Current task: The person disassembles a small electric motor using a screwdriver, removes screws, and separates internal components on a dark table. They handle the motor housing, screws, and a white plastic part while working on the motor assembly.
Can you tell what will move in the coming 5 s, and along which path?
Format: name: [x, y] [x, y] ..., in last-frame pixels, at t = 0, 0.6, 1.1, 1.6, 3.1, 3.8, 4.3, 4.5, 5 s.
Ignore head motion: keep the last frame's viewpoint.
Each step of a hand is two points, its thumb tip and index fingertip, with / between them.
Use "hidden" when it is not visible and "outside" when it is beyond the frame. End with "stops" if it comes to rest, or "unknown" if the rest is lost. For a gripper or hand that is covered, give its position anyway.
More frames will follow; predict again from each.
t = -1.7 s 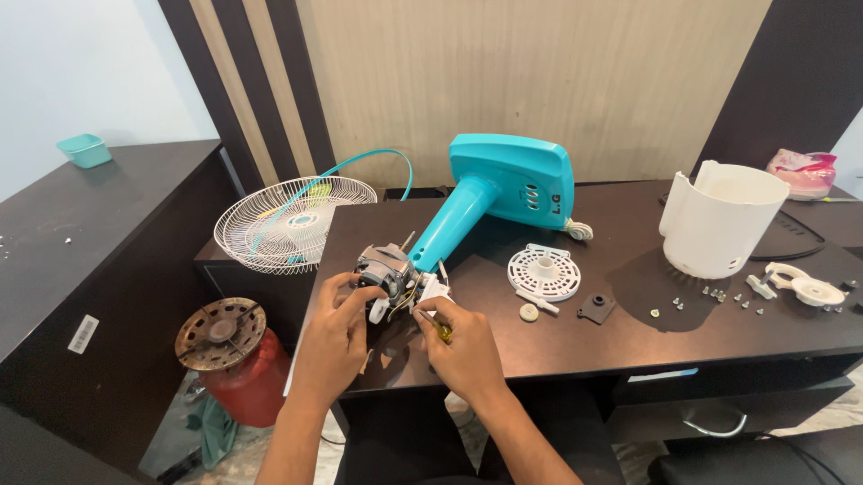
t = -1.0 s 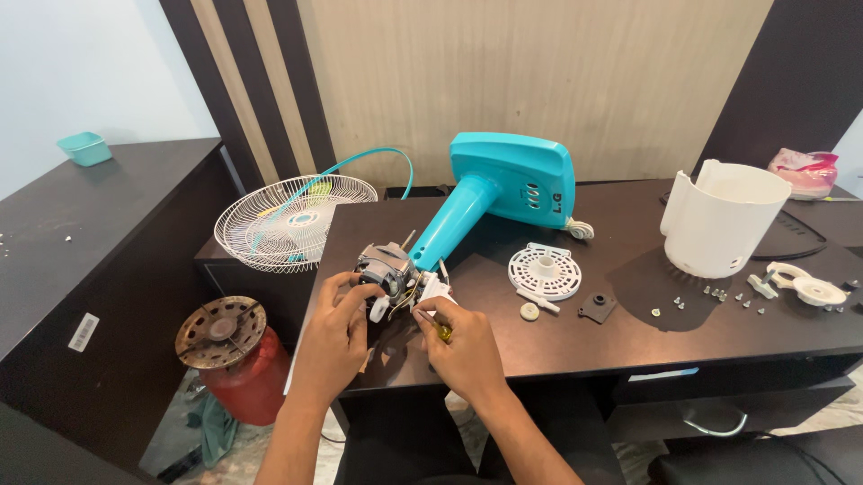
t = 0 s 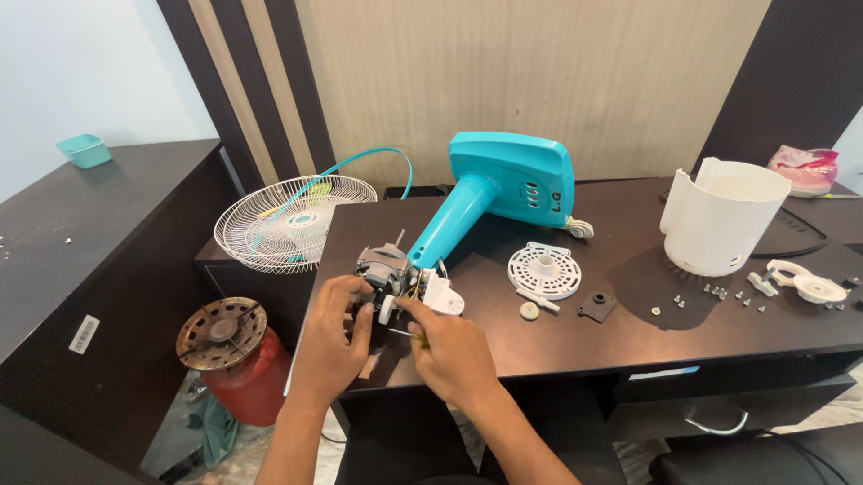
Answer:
yellow-handled screwdriver: [421, 339] [487, 313] [486, 293] [496, 313] [492, 302] [433, 327] stops
left hand: [370, 309]/[367, 288] [399, 338]/[383, 300] [389, 339]/[384, 298] [365, 318]/[360, 279] [350, 328]/[378, 291] [379, 328]/[382, 288] [374, 327]/[372, 289] [370, 324]/[367, 294] [370, 323]/[369, 297]
right hand: [415, 324]/[400, 301] [466, 293]/[463, 277] [467, 288]/[471, 276] [477, 295]/[477, 268] [473, 302]/[486, 270] [420, 326]/[415, 328] [416, 330]/[410, 323] [416, 333]/[411, 315] [407, 330]/[413, 324]

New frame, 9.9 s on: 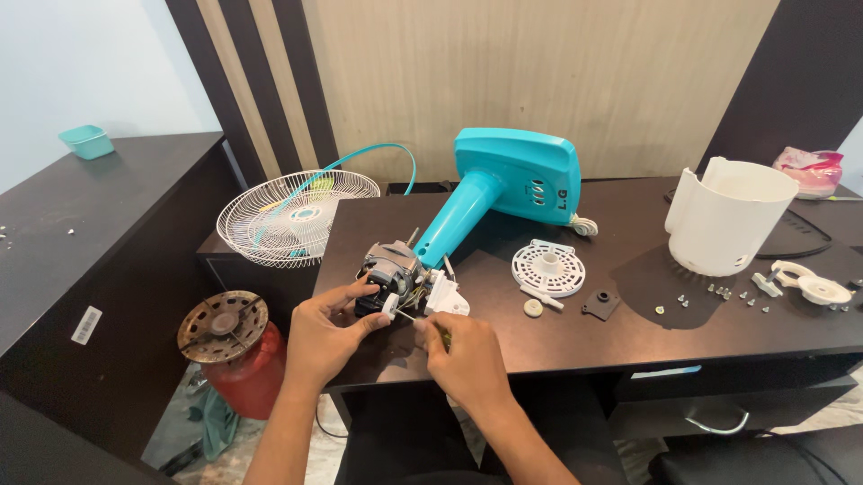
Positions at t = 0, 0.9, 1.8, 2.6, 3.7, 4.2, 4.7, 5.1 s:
right hand: [420, 323]/[419, 330] [415, 332]/[416, 324] [426, 325]/[418, 305] [431, 325]/[439, 313] [432, 334]/[439, 317] [433, 324]/[436, 313] stops

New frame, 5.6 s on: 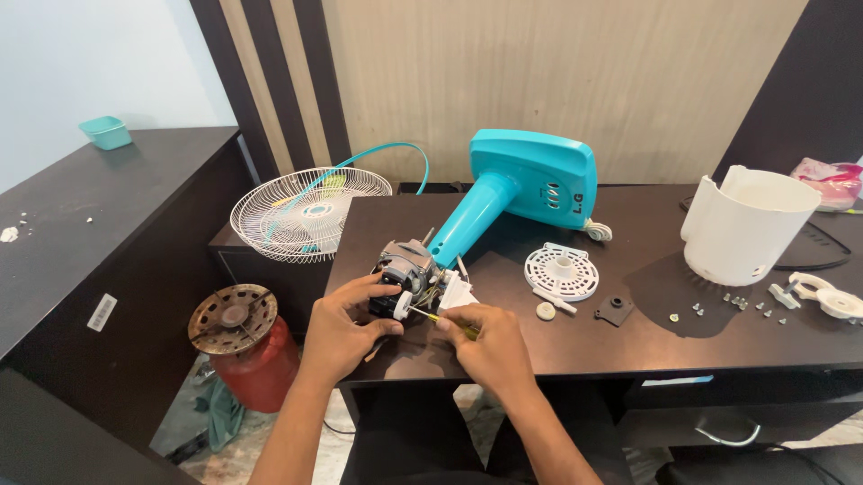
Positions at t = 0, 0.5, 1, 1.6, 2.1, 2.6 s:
left hand: [401, 330]/[396, 290] [388, 321]/[395, 287] stops

